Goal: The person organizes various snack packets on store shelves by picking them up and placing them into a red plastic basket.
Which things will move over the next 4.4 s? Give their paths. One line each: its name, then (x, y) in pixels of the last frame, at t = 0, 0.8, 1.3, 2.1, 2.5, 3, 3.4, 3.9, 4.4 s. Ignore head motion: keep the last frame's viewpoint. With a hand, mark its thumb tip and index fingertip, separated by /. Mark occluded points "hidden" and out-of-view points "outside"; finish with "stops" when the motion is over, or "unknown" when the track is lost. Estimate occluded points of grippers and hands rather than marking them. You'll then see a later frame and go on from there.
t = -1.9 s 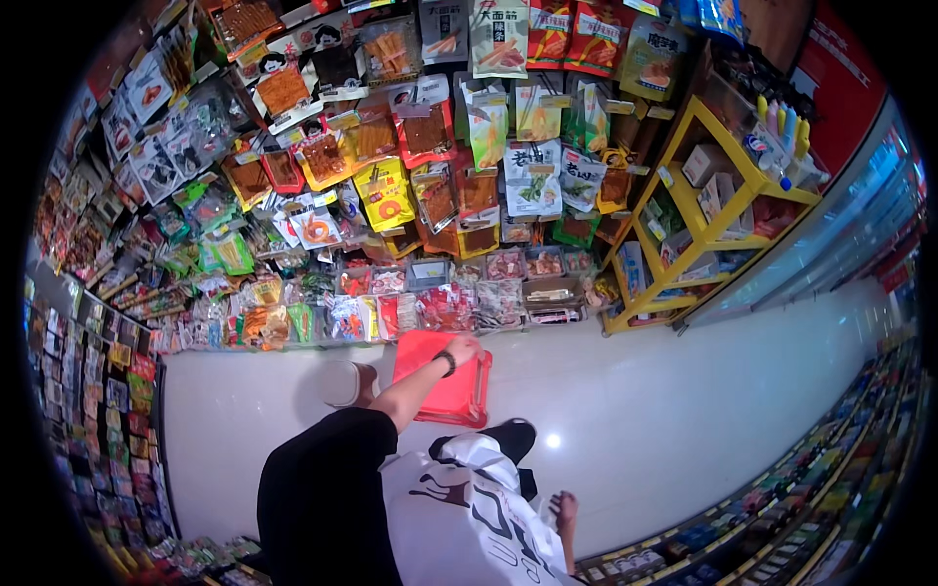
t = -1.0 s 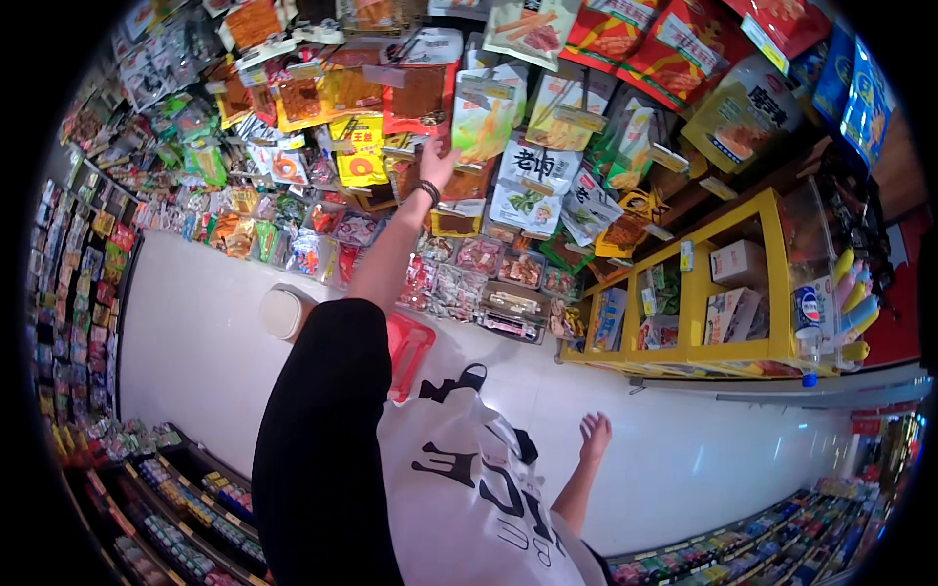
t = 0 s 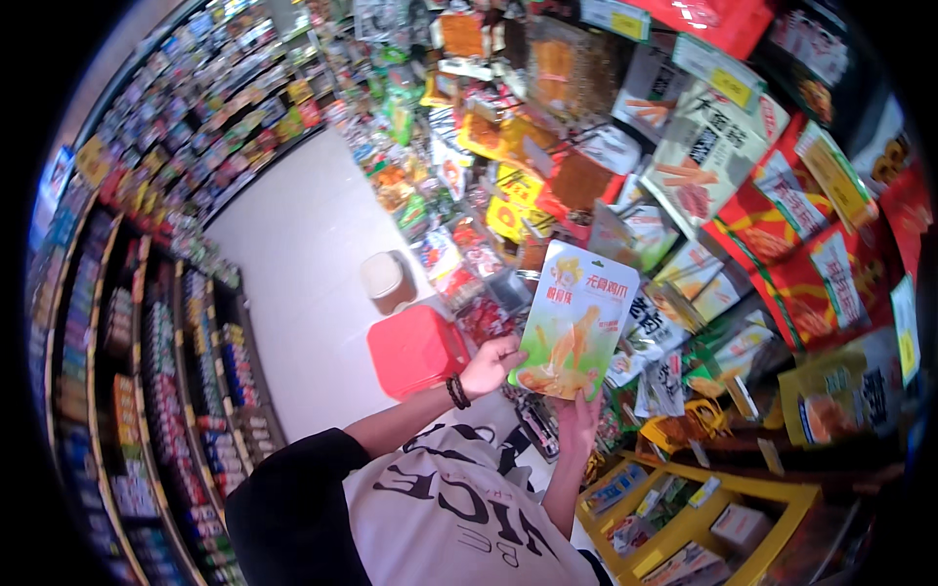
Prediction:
light green and white snack packet: (576, 322) (426, 352) (401, 355) stops
light green and white snack packet: hidden (623, 243) (623, 243) (623, 243) (623, 243) (623, 243) (624, 248) (601, 292) (480, 359)
left hand: (525, 355)/(529, 354) (408, 384)/(409, 380) (395, 397)/(394, 398) (390, 392)/(389, 385) (385, 379)/(388, 376) (496, 347)/(500, 341) (602, 255)/(602, 253) (573, 293)/(580, 290) (424, 366)/(431, 360)
right hand: (583, 393)/(593, 370) (495, 372)/(494, 358) (455, 365)/(457, 361) (419, 364)/(425, 365) (505, 377)/(507, 380) (570, 344)/(567, 340) (588, 343)/(582, 337) (615, 346)/(611, 329) (525, 373)/(519, 366)

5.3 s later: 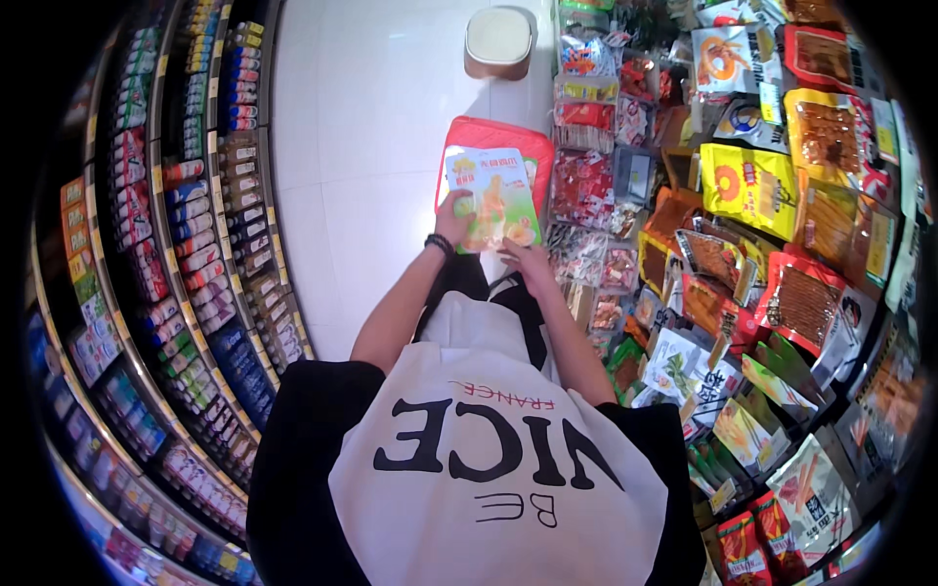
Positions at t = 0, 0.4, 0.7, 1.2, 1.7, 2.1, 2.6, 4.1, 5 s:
light green and white snack packet: (494, 190) (495, 192) (486, 193) (481, 213) stops
light green and white snack packet: (492, 196) (485, 159) (494, 145) (492, 163) stops
dark green and white snack packet: (710, 486) (710, 486) (710, 486) (710, 486) (710, 486) (710, 486) (710, 486) (623, 501) (534, 340)
left hand: (470, 217)/(467, 197) (440, 160)/(465, 145) (472, 133)/(499, 114) (477, 146)/(503, 132) (455, 180)/(461, 159) (444, 251)/(451, 239) (650, 402)/(656, 396) (607, 462)/(626, 458) (472, 298)/(477, 284)
right hand: (507, 242)/(508, 233) (504, 215)/(508, 208) (493, 208)/(493, 187) (480, 235)/(481, 212) (515, 243)/(522, 235) (616, 313)/(619, 304) (673, 453)/(675, 450) (589, 473)/(594, 468) (567, 332)/(560, 326)

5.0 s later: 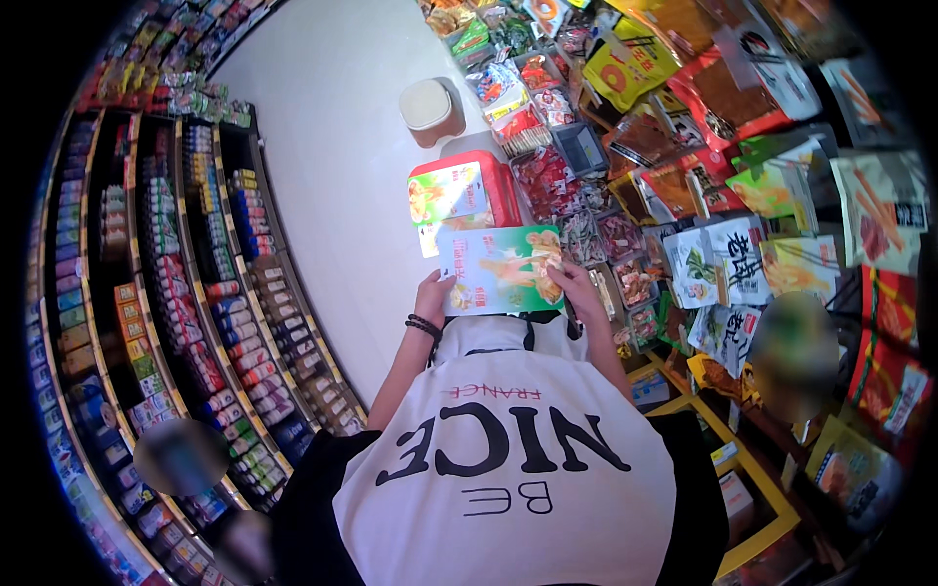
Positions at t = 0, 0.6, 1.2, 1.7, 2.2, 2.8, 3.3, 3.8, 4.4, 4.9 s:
dark green and white snack packet: (501, 271) (556, 238) (713, 401) (760, 406) (768, 403) (781, 396) (790, 364) (790, 372) stops
light green and white snack packet: (777, 186) (777, 186) (777, 186) (777, 186) (777, 186) (777, 186) (777, 186) (773, 193) (648, 217) (461, 220)
left hand: (455, 279)/(458, 270) (508, 219)/(513, 209) (728, 366)/(738, 367) (776, 362)/(782, 356) (796, 355)/(798, 349) (797, 353)/(805, 340) (715, 256)/(724, 254) (767, 180)/(761, 171) (609, 227)/(622, 210) (428, 237)/(430, 230)
right hand: (550, 271)/(544, 272) (580, 282)/(580, 286) (654, 390)/(667, 378) (697, 392)/(708, 383) (710, 387)/(721, 375) (721, 393)/(730, 383) (737, 376)/(737, 361) (718, 373)/(718, 362) (664, 288)/(660, 264) (506, 219)/(509, 212)

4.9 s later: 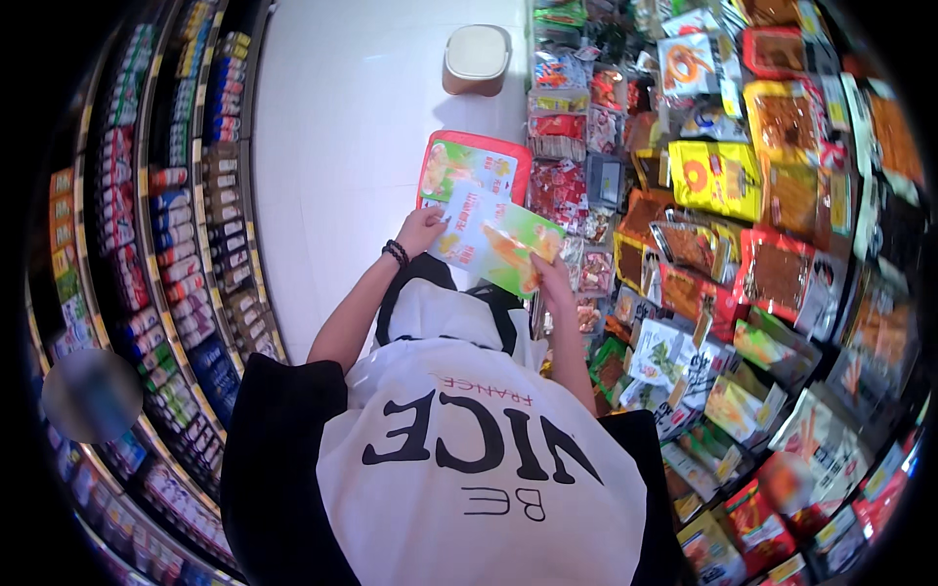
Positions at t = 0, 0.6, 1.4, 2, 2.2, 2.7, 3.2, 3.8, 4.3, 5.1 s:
light green and white snack packet: (495, 239) (471, 187) (476, 172) stops
light green and white snack packet: (775, 347) (775, 347) (775, 347) (775, 347) (775, 347) (775, 347) (775, 347) (769, 340) (714, 396) (505, 257)
left hand: (444, 228)/(446, 218) (438, 188)/(436, 174) (434, 184)/(432, 172) (422, 200)/(406, 186) (433, 237)/(422, 227) (416, 256)/(414, 239) (484, 276)/(495, 270) (748, 316)/(755, 303) (684, 342)/(685, 340) (453, 252)/(451, 238)
right hand: (535, 255)/(537, 244) (508, 204)/(510, 199) (507, 182)/(516, 177) (508, 212)/(517, 203) (497, 233)/(504, 224) (498, 255)/(505, 247) (635, 342)/(633, 334) (654, 403)/(657, 396) (687, 399)/(695, 385) (530, 282)/(532, 269)

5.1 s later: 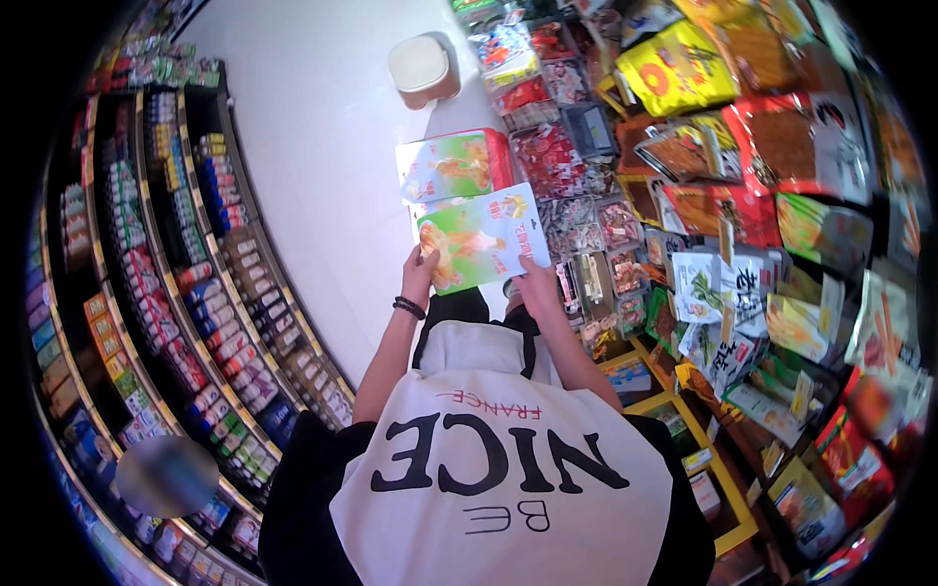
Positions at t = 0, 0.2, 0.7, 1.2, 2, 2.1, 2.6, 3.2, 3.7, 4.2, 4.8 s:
light green and white snack packet: (481, 239) (447, 228) (446, 208) stops
light green and white snack packet: (824, 234) (824, 234) (824, 234) (824, 234) (824, 234) (824, 234) (808, 243) (802, 259) (584, 267) (460, 225) (443, 165)
left hand: (439, 252)/(437, 240) (413, 239)/(408, 226) (418, 223)/(408, 215) (417, 245)/(411, 238) (563, 264)/(567, 261) (622, 265)/(628, 259) (796, 199)/(811, 180) (779, 204)/(774, 200) (561, 224)/(553, 223) (413, 230)/(413, 219) (412, 180)/(407, 169)
right hand: (524, 254)/(525, 240) (505, 238)/(504, 233) (488, 227)/(494, 213) (527, 248)/(528, 244) (631, 304)/(630, 297) (657, 310)/(657, 303) (681, 307)/(684, 295) (707, 314)/(707, 302) (634, 263)/(636, 241) (515, 227)/(511, 218) (487, 181)/(486, 171)

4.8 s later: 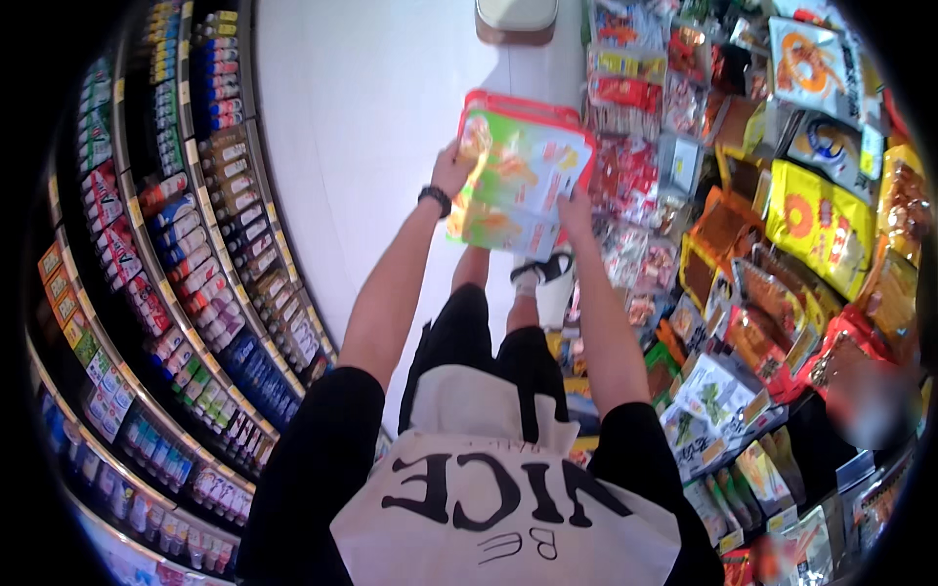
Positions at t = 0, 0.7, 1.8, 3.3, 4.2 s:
yellow and white snack packet: (765, 475) (765, 475) (765, 475) (696, 466) (537, 282)
left hand: (472, 158)/(469, 137) (457, 202)/(451, 187) (684, 504)/(704, 501) (667, 481)/(669, 478) (478, 290)/(482, 284)
right hand: (561, 193)/(563, 178) (586, 297)/(584, 291) (667, 481)/(671, 479) (669, 466)/(681, 450) (586, 302)/(600, 276)

